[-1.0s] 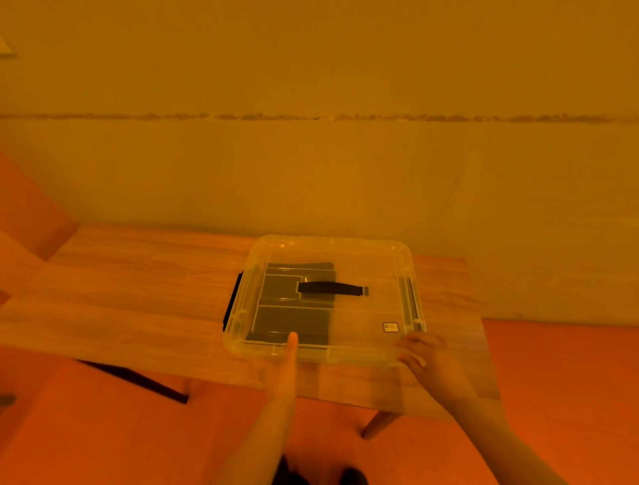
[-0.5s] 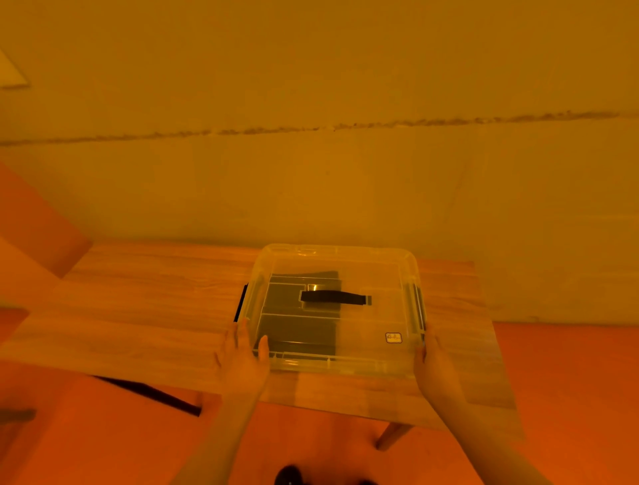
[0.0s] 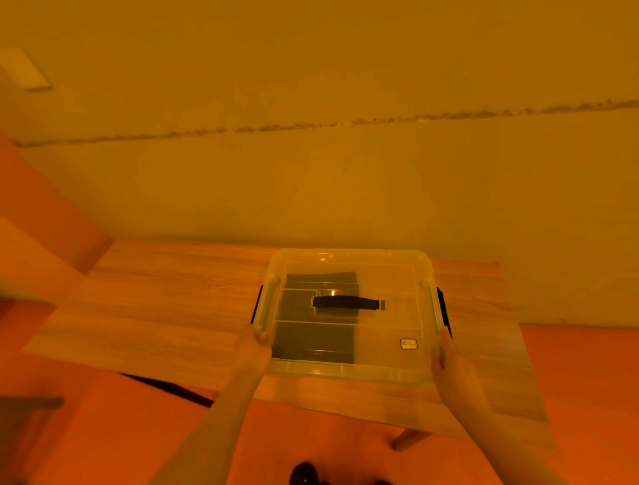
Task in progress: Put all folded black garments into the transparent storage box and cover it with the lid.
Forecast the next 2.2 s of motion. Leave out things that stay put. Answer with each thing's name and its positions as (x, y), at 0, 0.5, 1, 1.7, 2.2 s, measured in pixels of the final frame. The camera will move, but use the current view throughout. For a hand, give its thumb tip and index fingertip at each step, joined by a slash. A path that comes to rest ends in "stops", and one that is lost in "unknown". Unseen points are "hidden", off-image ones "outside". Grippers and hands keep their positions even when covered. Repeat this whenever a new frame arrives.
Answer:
transparent box lid with black handle: (348, 312) (350, 308) (349, 307) (349, 306) (344, 292)
left hand: (261, 333)/(262, 332) (273, 323)/(253, 339) (269, 327)/(254, 322) (265, 325)/(251, 319) (270, 288)/(264, 282)
right hand: (433, 353)/(444, 323) (423, 343)/(465, 338) (426, 338)/(444, 324) (426, 322)/(441, 312) (418, 298)/(434, 285)

